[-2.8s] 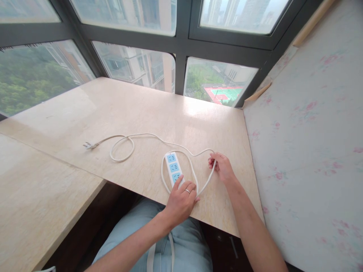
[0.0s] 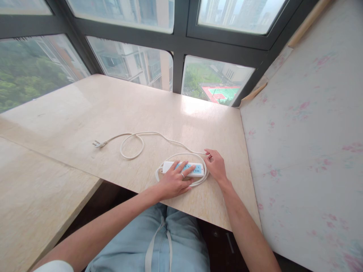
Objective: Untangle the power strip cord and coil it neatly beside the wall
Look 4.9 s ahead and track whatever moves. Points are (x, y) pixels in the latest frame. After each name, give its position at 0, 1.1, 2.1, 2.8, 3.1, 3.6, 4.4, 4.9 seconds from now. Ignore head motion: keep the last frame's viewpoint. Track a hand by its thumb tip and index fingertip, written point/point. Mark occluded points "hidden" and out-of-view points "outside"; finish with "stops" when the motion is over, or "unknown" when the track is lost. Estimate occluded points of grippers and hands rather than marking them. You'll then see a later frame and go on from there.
white power strip with blue sockets and cord: (183, 168) (179, 160) (181, 157) (184, 155) (184, 158) (185, 168) (185, 164) (182, 155)
left hand: (189, 188)/(193, 182) (169, 169)/(176, 180) (179, 154)/(162, 144) (192, 153)/(174, 140) (191, 160)/(178, 142) (189, 174)/(190, 150) (184, 173)/(196, 154) (180, 159)/(190, 156)
right hand: (207, 158)/(203, 151) (206, 156)/(206, 151) (204, 159)/(201, 160) (203, 157)/(201, 155) (203, 160)/(201, 153) (206, 158)/(208, 148) (206, 162)/(204, 151) (204, 164)/(206, 150)

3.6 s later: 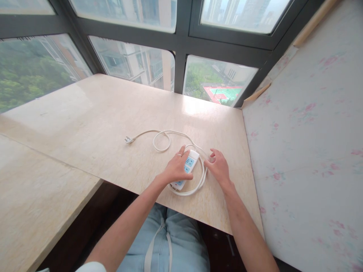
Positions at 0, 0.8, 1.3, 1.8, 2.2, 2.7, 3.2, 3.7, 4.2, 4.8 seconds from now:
white power strip with blue sockets and cord: (185, 169) (186, 165) (183, 156) (182, 156) (183, 159) (171, 165) (162, 164) (158, 162) stops
left hand: (190, 176)/(191, 151) (185, 174)/(197, 155) (181, 160)/(191, 157) (198, 173)/(197, 168) (193, 175)/(193, 175) (165, 181)/(168, 185) (149, 178)/(154, 182) (146, 176)/(153, 181) (141, 175)/(147, 182) (133, 178)/(141, 178)
right hand: (207, 159)/(209, 150) (207, 164)/(206, 152) (205, 166)/(207, 152) (207, 163)/(207, 151) (206, 162)/(209, 150) (214, 157)/(214, 149) (207, 157)/(206, 151) (228, 133)/(219, 137) (259, 117)/(262, 117) (239, 160)/(242, 157)

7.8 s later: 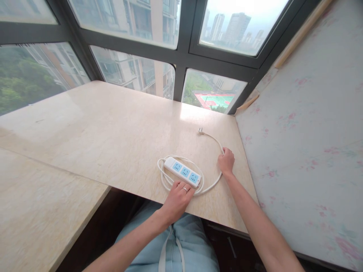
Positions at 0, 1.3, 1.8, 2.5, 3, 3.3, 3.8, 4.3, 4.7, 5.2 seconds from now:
white power strip with blue sockets and cord: (183, 172) (174, 168) (182, 173) (192, 174) (192, 173) (195, 169) (208, 164) (224, 156) (226, 150) (226, 147)
left hand: (187, 193)/(193, 194) (163, 159)/(167, 153) (182, 159)/(191, 156) (196, 162)/(201, 153) (187, 176)/(171, 164) (186, 168)/(179, 155) (203, 152)/(201, 145) (224, 142)/(223, 139) (226, 136)/(224, 134) (222, 132)/(222, 131)
right hand: (223, 155)/(222, 148) (219, 154)/(219, 150) (216, 153)/(215, 152) (208, 157)/(206, 157) (209, 156)/(204, 158) (204, 164)/(204, 157) (219, 165)/(222, 161) (235, 157)/(237, 153) (232, 151)/(236, 146) (234, 151)/(238, 149)

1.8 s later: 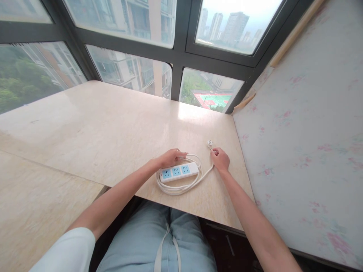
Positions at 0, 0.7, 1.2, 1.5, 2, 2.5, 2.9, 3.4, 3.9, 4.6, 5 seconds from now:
white power strip with blue sockets and cord: (179, 172) (189, 173) (189, 172) (192, 168) (205, 163) (221, 155) (223, 149) (223, 146) stops
left hand: (179, 158)/(188, 155) (192, 161)/(198, 152) (184, 175)/(167, 164) (182, 167)/(175, 154) (200, 151)/(198, 144) (221, 141)/(220, 138) (223, 135)/(221, 133) (219, 131)/(219, 130) (209, 142)/(212, 142) (191, 154)/(194, 155) (190, 155)/(192, 155)
right hand: (213, 152)/(213, 150) (205, 156)/(203, 156) (205, 155)/(201, 157) (200, 163)/(201, 156) (216, 163)/(219, 160) (232, 156)/(234, 152) (229, 150)/(233, 144) (231, 150)/(235, 147) (216, 166)/(213, 159) (186, 160)/(184, 158) (197, 151)/(195, 148)

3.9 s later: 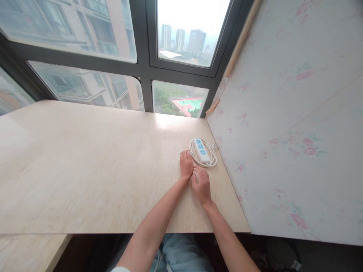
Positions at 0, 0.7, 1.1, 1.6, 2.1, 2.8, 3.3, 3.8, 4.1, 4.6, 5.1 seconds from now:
left hand: (188, 151)/(191, 151) (171, 169)/(175, 168) (170, 169)/(173, 169) (173, 170)/(176, 168) (171, 170)/(173, 169) (177, 174)/(178, 170) (177, 175)/(178, 165) (178, 176)/(177, 166) (172, 172)/(177, 166) (154, 161)/(170, 161) (153, 163)/(164, 158)
right hand: (197, 175)/(194, 169) (168, 175)/(166, 174) (178, 162)/(176, 159) (180, 162)/(177, 158) (174, 172)/(172, 174) (171, 179)/(167, 181) (171, 172)/(170, 174) (170, 175)/(169, 176) (170, 175)/(169, 178) (168, 174)/(167, 174) (170, 170)/(167, 165)

